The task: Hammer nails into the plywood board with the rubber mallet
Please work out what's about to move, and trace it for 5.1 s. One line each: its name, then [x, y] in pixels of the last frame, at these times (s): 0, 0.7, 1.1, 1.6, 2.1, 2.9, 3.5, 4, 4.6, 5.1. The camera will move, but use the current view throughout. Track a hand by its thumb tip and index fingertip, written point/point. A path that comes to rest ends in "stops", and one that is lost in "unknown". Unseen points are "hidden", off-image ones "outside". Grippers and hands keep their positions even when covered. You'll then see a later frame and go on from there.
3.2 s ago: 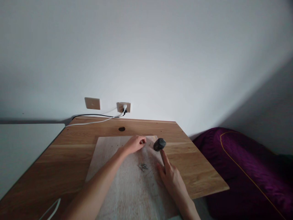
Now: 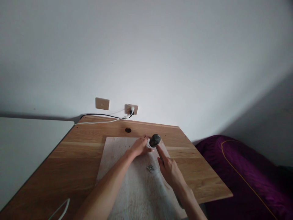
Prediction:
rubber mallet with black head: [156, 142] [155, 142] [166, 151] [164, 151] stops
small metal nail: hidden hidden hidden hidden hidden [152, 150] [147, 144] stops
left hand: [153, 151]/[152, 140] [153, 151]/[153, 139] [151, 148]/[152, 141] [150, 146]/[152, 143] [149, 169]/[151, 173] [146, 156]/[153, 156] [146, 144]/[147, 145] [145, 146]/[147, 147] [142, 145]/[147, 147] [146, 146]/[147, 148]
right hand: [162, 158]/[159, 144] [161, 158]/[158, 144] [170, 169]/[168, 154] [168, 172]/[166, 156] stops

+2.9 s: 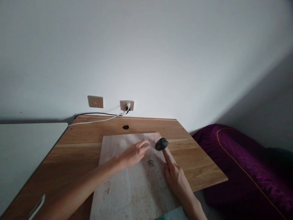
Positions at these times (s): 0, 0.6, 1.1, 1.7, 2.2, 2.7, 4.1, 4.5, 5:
small metal nail: [150, 145] [144, 139] stops
left hand: [144, 151]/[150, 151] [143, 140]/[144, 140] [142, 141]/[144, 142] [139, 141]/[144, 143] [143, 142]/[145, 143] [142, 142]/[143, 142] stops

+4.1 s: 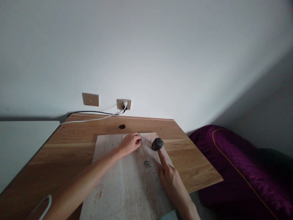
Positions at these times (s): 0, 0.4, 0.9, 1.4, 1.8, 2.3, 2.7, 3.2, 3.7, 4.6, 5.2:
rubber mallet with black head: [158, 146] [158, 146] [155, 144] [145, 137] [149, 137] [151, 135] [150, 133] [148, 138] [149, 133] [153, 133] [147, 139]
left hand: [139, 141]/[140, 143] [140, 141]/[140, 141] [139, 141]/[140, 141] [140, 144]/[141, 137] [140, 141]/[140, 142] [140, 142]/[140, 141] [141, 143]/[142, 138] [140, 141]/[140, 141] [143, 145]/[143, 134] [141, 141]/[142, 138] [142, 144]/[143, 133]
right hand: [161, 165]/[159, 150] [161, 165]/[159, 150] [159, 162]/[157, 147] [149, 153]/[147, 139] [153, 153]/[151, 140] [152, 152]/[152, 140] [153, 152]/[152, 138] [152, 154]/[152, 141] [151, 152]/[151, 139] [156, 150]/[155, 138] [150, 155]/[148, 143]

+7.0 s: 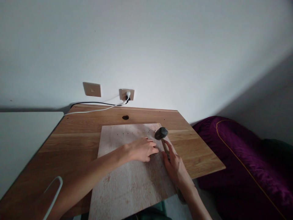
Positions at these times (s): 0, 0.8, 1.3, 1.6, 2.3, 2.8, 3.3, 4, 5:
small metal nail: hidden hidden hidden [155, 149] [152, 135] [141, 127] [140, 128] [141, 130] [141, 130]
left hand: [151, 156]/[153, 155] [150, 152]/[152, 154] [149, 150]/[151, 155] [148, 149]/[149, 153] [145, 140]/[150, 143] [138, 130]/[141, 129] [138, 130]/[139, 131] [139, 131]/[140, 132] [140, 132]/[139, 133]

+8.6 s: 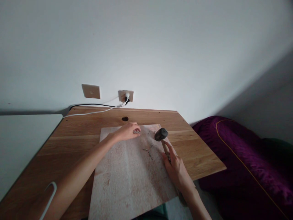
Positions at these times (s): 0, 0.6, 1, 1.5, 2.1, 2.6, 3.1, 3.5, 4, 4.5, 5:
rubber mallet with black head: [162, 136] [161, 136] [147, 127] [150, 130] [146, 126] [151, 132] [144, 130] [162, 139] stops
small metal nail: hidden hidden hidden hidden hidden hidden hidden hidden [151, 145] [139, 133] [133, 131]
left hand: [139, 134]/[140, 133] [139, 134]/[139, 133] [140, 141]/[141, 126] [140, 135]/[137, 133] [141, 138]/[142, 127] [139, 133]/[138, 134] [141, 142]/[142, 122] [144, 131]/[148, 131] [149, 144]/[149, 151] [138, 134]/[141, 135] [133, 132]/[133, 132]
right hand: [165, 153]/[163, 141] [165, 153]/[163, 142] [151, 145]/[149, 133] [153, 147]/[152, 136] [149, 145]/[147, 133] [155, 149]/[154, 138] [149, 147]/[147, 135] [167, 155]/[165, 144] stops

